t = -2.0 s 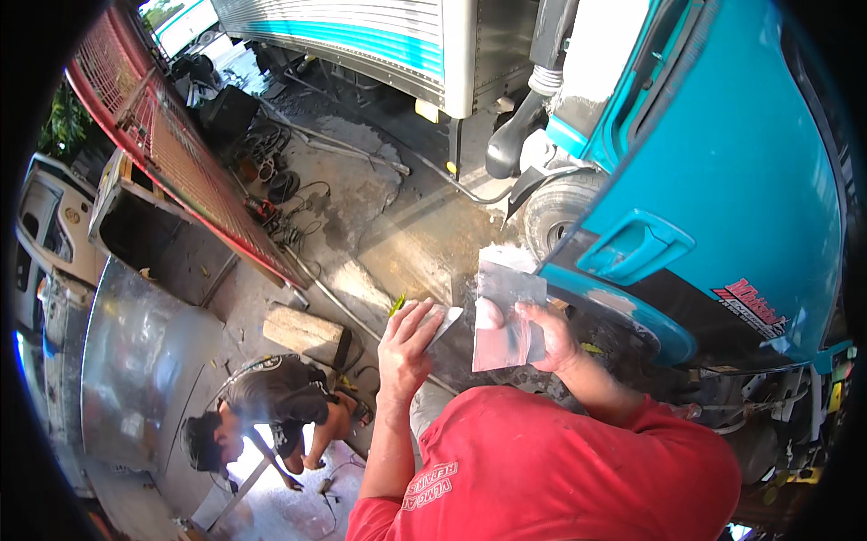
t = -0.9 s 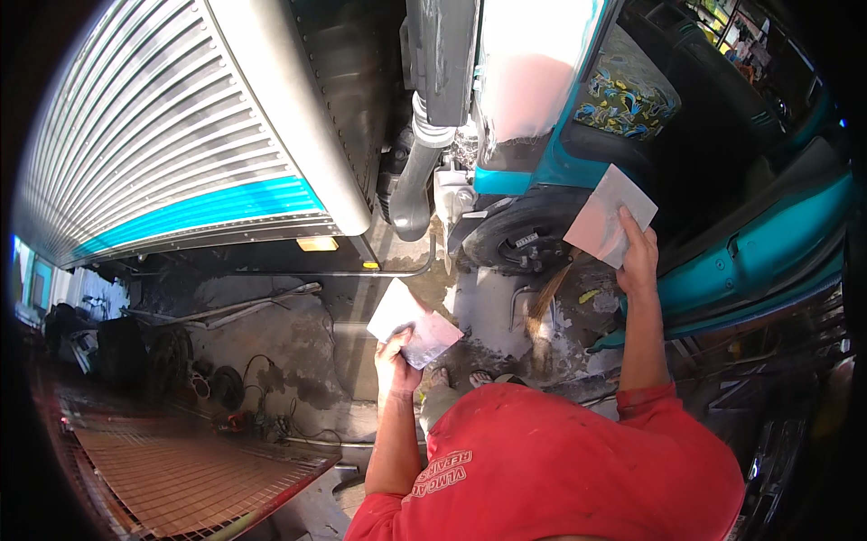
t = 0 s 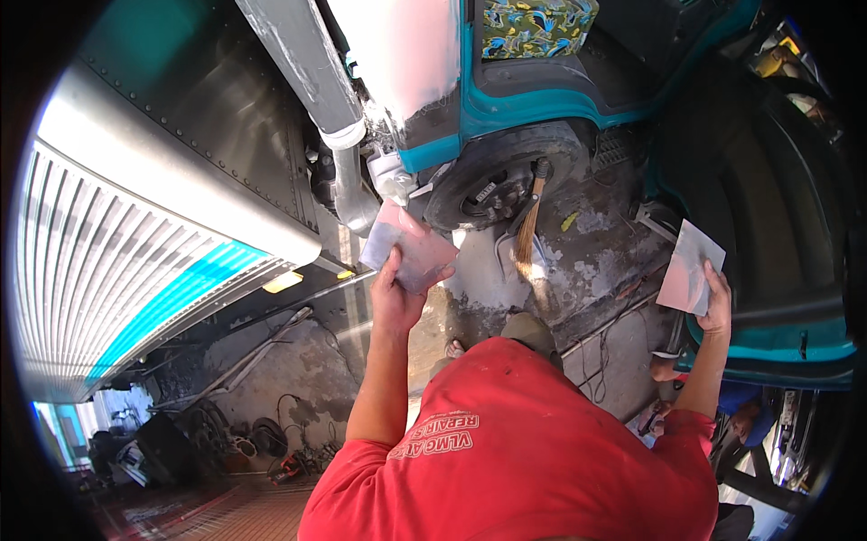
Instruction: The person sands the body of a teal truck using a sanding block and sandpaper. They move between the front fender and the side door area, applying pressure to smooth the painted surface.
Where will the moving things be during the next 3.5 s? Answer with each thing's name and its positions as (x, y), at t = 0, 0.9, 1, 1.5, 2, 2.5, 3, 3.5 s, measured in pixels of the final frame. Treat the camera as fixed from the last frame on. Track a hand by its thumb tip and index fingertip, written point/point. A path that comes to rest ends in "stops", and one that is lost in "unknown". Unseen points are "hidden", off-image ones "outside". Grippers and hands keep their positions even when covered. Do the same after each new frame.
metal putty spreader: (409, 248) (360, 23) (357, 12) outside outside outside outside (386, 3)
metal plate with pink filler: (691, 268) (604, 115) (607, 108) hidden hidden hidden hidden hidden
left hand: (391, 248)/(410, 226) (388, 38)/(356, 24) (389, 28)/(355, 13) outside outside outside outside (410, 17)/outside
right hand: (709, 261)/(698, 257) (618, 99)/(603, 99) (622, 90)/(606, 90) unknown

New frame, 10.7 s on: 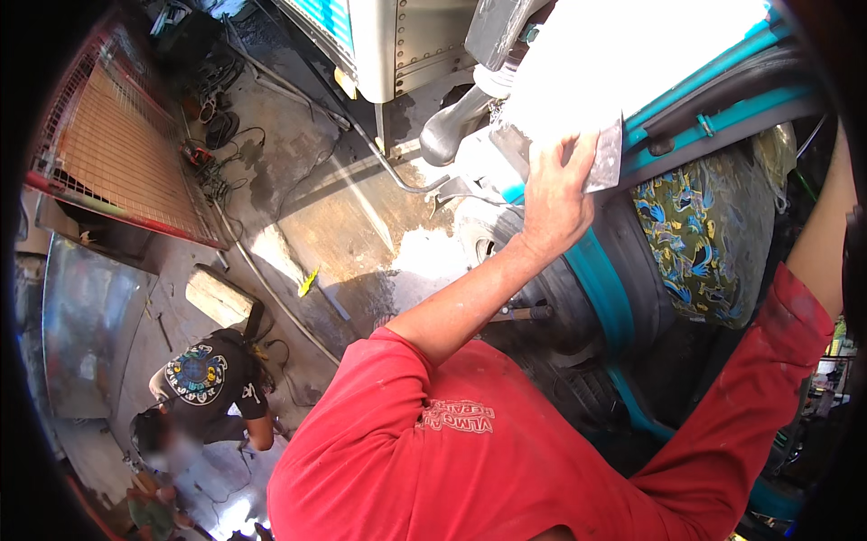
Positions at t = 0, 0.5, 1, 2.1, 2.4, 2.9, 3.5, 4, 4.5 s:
metal putty spreader: (596, 156) (568, 51) (504, 51) (522, 251) outside (772, 80) (666, 54) (541, 186) (545, 222)
metal plate with pink filler: hidden hidden hidden (654, 289) (640, 287) (642, 313) (647, 336) (638, 338) (620, 326)
left hand: (574, 170)/(587, 125) (569, 89)/(562, 46) (510, 71)/(503, 50) (486, 240)/(551, 227) outside unknown

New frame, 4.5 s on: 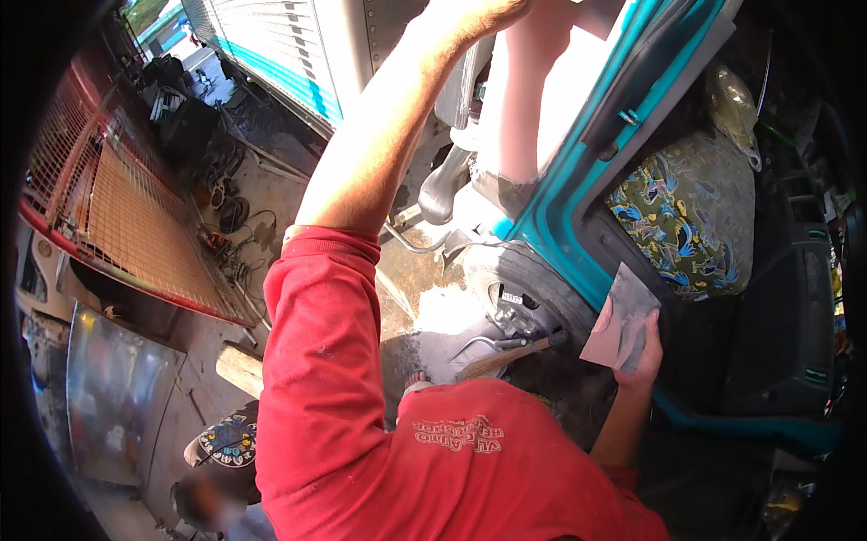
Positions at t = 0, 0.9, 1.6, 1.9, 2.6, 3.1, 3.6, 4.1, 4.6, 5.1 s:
metal putty spreader: (528, 244) (544, 303) (550, 243) (480, 289) (432, 224) (464, 62) (503, 22) (505, 36) (502, 52) (493, 27)
metal plate with pink filler: (619, 319) (575, 300) (605, 288) (550, 275) (489, 244) (512, 325) (485, 334) (495, 330) (497, 329) (496, 346)
left hand: outside (533, 313)/(547, 280) (538, 264)/(560, 232) (462, 303)/(492, 293) (411, 245)/(430, 227) (453, 82)/(461, 69) (497, 53)/(496, 22) (500, 61)/(497, 23) (491, 78)/(498, 48) (481, 51)/(491, 29)
right hand: (656, 317)/(638, 299) (605, 294)/(589, 275) (631, 279)/(607, 272) (572, 267)/(566, 262) (490, 253)/(503, 243) (521, 331)/(544, 326) (490, 339)/(512, 335) (499, 337)/(521, 335) (502, 335)/(527, 333) (501, 354)/(524, 354)

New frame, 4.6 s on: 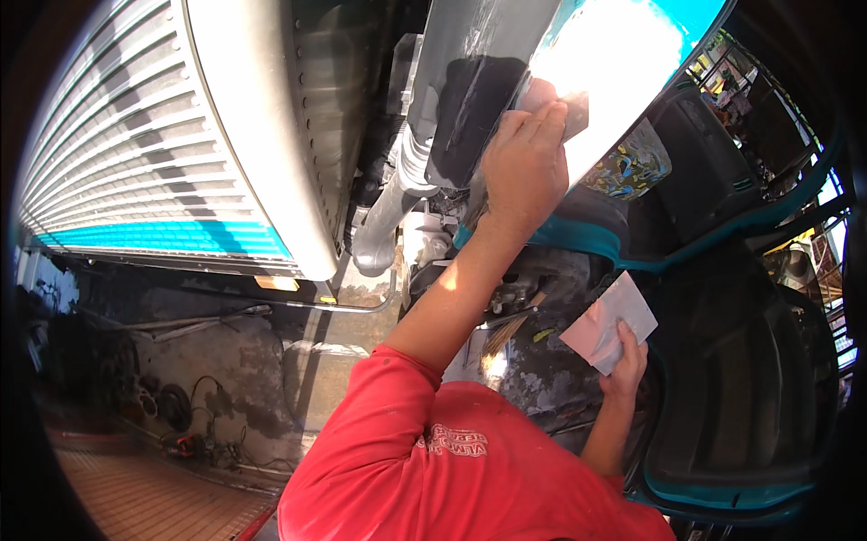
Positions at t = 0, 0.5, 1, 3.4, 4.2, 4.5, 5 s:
metal putty spreader: (562, 111) (536, 78) (500, 176) (543, 358) (512, 117) (557, 171) (511, 334)
metal plate with pink filler: (608, 322) (613, 331) (611, 340) (641, 371) (585, 356) (583, 346) (550, 330)
left hand: (554, 140)/(561, 108) (528, 108)/(531, 80) (507, 182)/(509, 156) (509, 354)/(548, 352) (508, 150)/(509, 127) (537, 192)/(551, 163) (494, 350)/(520, 341)
right hand: (625, 323)/(622, 308) (630, 333)/(628, 321) (628, 339)/(626, 326) (652, 379)/(643, 349) (595, 360)/(586, 341) (598, 348)/(587, 332) (563, 319)/(551, 315)

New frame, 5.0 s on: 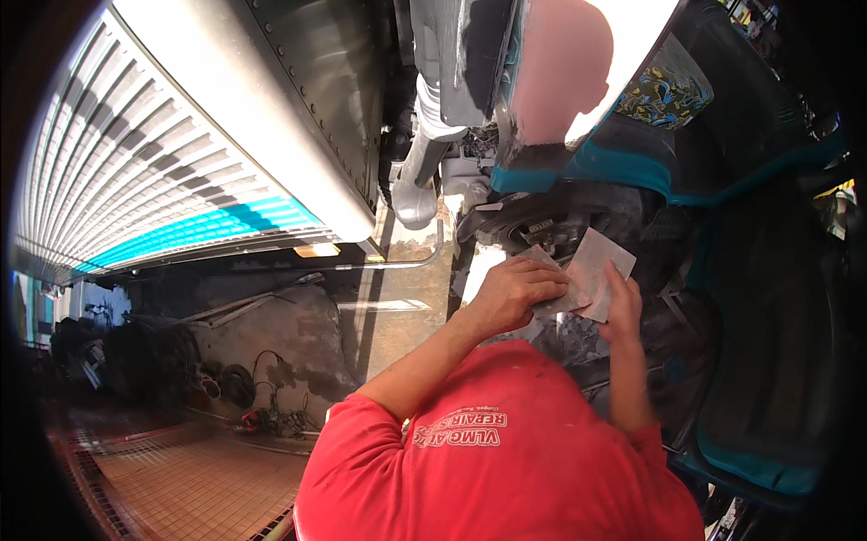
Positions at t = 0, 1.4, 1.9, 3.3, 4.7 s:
metal putty spreader: (553, 281) (522, 205) (641, 300) (669, 487) (667, 491)
metal plate with pink filler: (597, 275) (627, 279) (673, 280) (628, 517) (629, 521)
teal truck door: (765, 338) (765, 338) (765, 338) (765, 338) (762, 212)
left hand: (536, 299)/(563, 289) (514, 218)/(527, 198) (626, 302)/(651, 303) (717, 508)/(756, 476) (753, 473)/(779, 484)
right hand: (610, 263)/(598, 258) (654, 279)/(632, 261) (679, 284)/(665, 280) (624, 524)/(636, 507) (626, 531)/(640, 515)

